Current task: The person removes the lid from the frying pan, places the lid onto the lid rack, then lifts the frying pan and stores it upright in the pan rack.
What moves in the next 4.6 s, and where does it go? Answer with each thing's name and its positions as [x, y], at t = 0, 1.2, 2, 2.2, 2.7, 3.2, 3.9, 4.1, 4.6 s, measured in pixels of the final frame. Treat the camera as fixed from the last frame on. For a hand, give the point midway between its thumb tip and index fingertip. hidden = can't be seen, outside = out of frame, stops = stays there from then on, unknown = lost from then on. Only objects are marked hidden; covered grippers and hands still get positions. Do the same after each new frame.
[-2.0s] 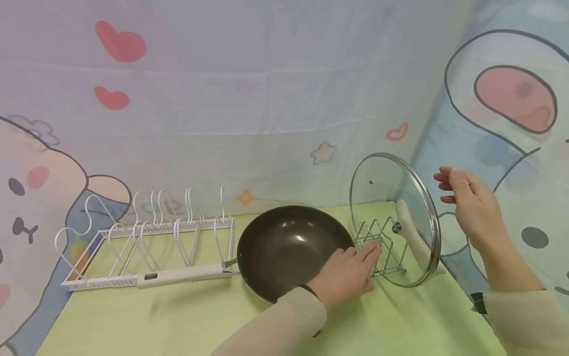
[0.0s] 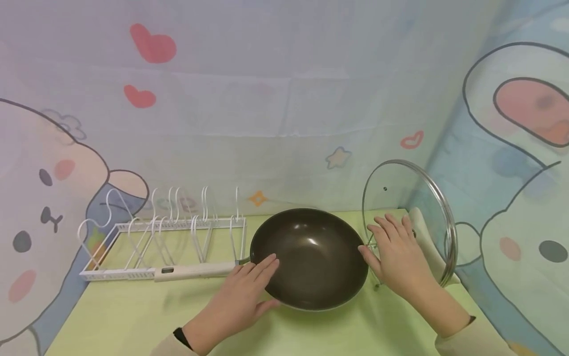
left hand: [278, 276] [247, 278] [247, 278] [246, 278] [242, 280] [240, 281] [233, 275] [232, 272] [224, 265]
right hand: [358, 234] [335, 259] [332, 265] [332, 265] [329, 274] [317, 289] [311, 301] stops

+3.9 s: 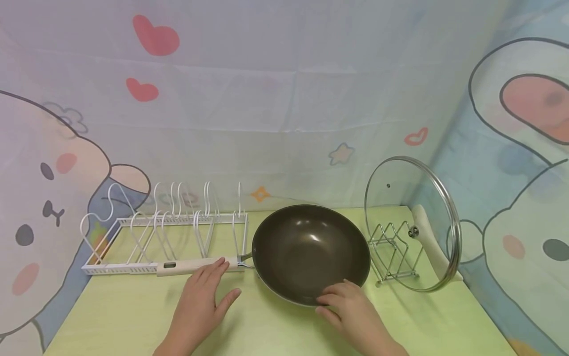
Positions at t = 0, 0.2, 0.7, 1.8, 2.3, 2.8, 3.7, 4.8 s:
dark frying pan with cream handle: [307, 255] [307, 255] [307, 255] [307, 249] [307, 249] [307, 248] [305, 237] [304, 236]
left hand: [235, 271] [234, 268] [226, 261] [222, 264] [222, 266] [221, 268] [229, 270] [229, 280]
right hand: [313, 298] [312, 298] [313, 297] [316, 296] [316, 296] [318, 294] [327, 276] [332, 269]

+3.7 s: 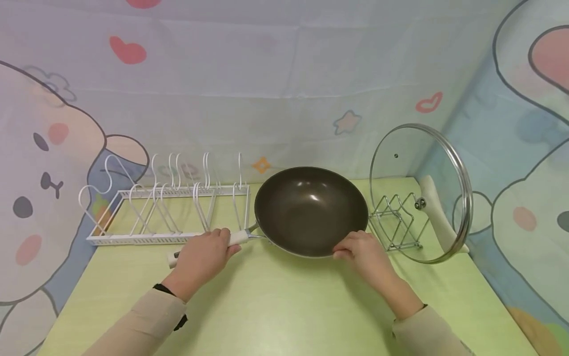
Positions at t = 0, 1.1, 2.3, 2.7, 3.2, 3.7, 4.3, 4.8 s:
dark frying pan with cream handle: [308, 213] [306, 211] [301, 211] [300, 210] [298, 210] stops
left hand: [232, 244] [232, 254] [253, 258] [261, 258] [270, 258] [277, 259] [280, 260] [289, 259]
right hand: [329, 250] [334, 243] [340, 237] [339, 234] [341, 231] [343, 228] [344, 225] [345, 216]

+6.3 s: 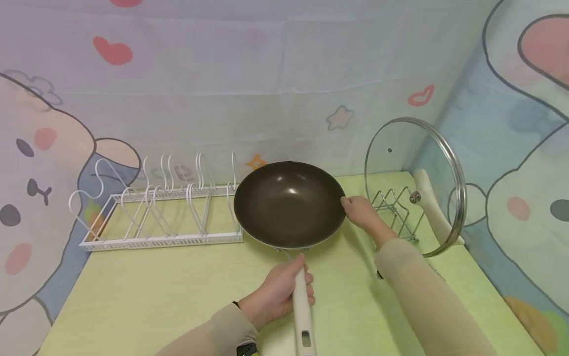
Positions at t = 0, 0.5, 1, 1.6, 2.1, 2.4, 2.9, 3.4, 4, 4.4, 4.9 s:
right hand: [341, 203] [342, 201] [341, 201] [339, 203] [332, 238] [327, 274] [307, 299] [301, 296] [299, 298] [296, 298] [294, 298]

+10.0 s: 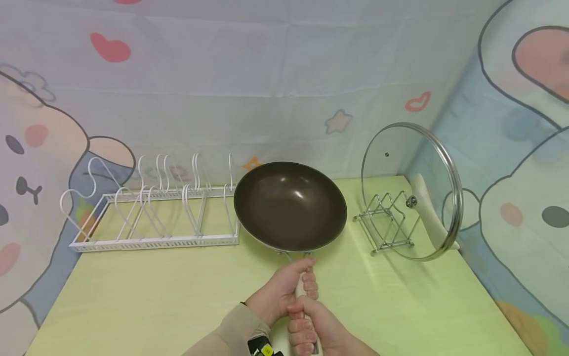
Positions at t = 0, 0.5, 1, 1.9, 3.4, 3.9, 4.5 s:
dark frying pan with cream handle: [291, 210] [291, 206] [290, 205] [291, 200] [286, 194] stops
right hand: [297, 306] [299, 304] [301, 303] [305, 300] stops

